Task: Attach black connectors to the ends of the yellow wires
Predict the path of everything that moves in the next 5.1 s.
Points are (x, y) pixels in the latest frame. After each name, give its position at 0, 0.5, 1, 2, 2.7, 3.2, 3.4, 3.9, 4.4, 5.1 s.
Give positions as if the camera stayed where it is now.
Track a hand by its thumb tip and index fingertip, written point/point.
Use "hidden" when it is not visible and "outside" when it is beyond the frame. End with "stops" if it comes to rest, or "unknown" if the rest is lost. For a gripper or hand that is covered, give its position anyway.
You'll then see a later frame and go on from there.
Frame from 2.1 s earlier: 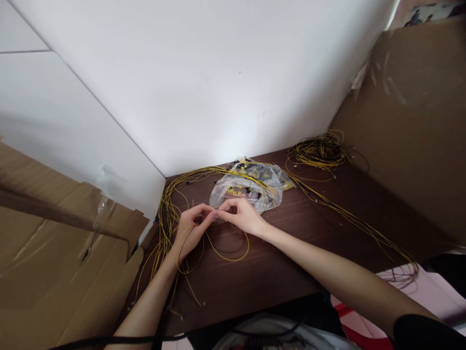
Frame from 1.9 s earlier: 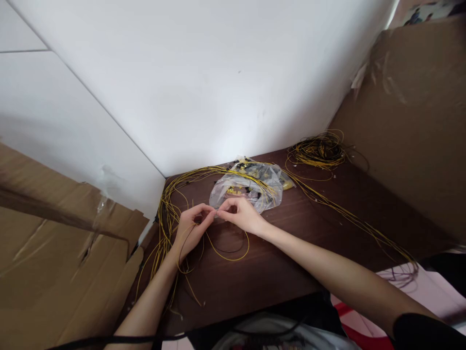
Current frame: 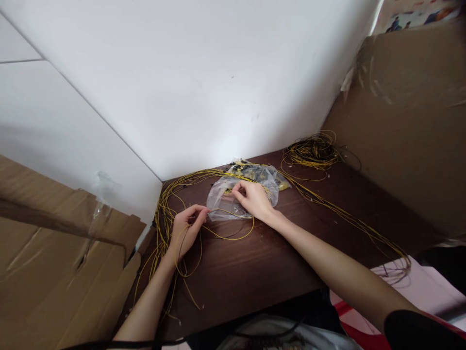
right hand: (235, 192)/(234, 194) (244, 183)/(242, 186) (244, 181)/(244, 185) (239, 184)/(240, 186) (237, 185)/(239, 188) (234, 194)/(236, 196) (238, 189)/(239, 192) (235, 194)/(236, 196) (235, 188)/(237, 190) (231, 195)/(233, 198)

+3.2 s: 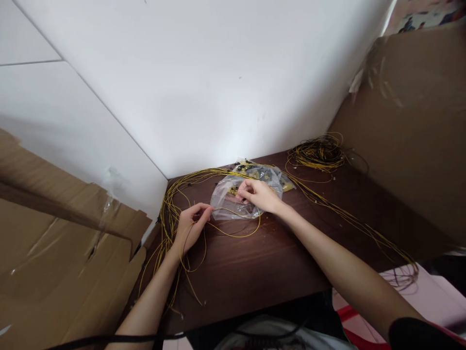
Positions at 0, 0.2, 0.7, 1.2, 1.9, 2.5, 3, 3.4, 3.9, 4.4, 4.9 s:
yellow and black wire pair: (224, 232) (224, 232) (223, 234) (223, 233) (223, 236) (223, 236) (232, 234) (237, 234) (229, 237) stops
small black connector: hidden hidden hidden hidden hidden (241, 203) (235, 207) (236, 208) (226, 198) stops
left hand: (212, 210)/(214, 212) (212, 209)/(213, 213) (211, 209)/(212, 212) (212, 209)/(212, 212) (212, 209)/(213, 213) (212, 210)/(213, 213) (226, 212)/(230, 208) (234, 210)/(237, 209) (227, 202)/(225, 199) stops
right hand: (239, 193)/(240, 195) (242, 188)/(243, 191) (239, 193)/(240, 195) (239, 187)/(241, 189) (236, 194)/(237, 197) (235, 191)/(237, 194) (236, 187)/(239, 190) (235, 190)/(237, 193) (231, 198)/(231, 201) stops

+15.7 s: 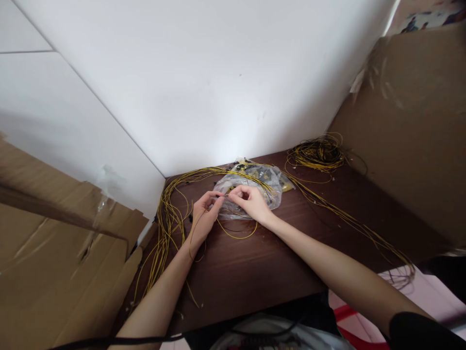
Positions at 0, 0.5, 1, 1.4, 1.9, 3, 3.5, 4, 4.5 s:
yellow and black wire pair: (227, 233) (228, 234) (228, 234) (227, 233) (228, 234) (224, 242) stops
right hand: (229, 196)/(230, 199) (232, 194)/(232, 197) (232, 195)/(232, 197) (232, 194)/(232, 197) (231, 194)/(230, 197) (227, 205)/(229, 208) (228, 203)/(233, 206) stops

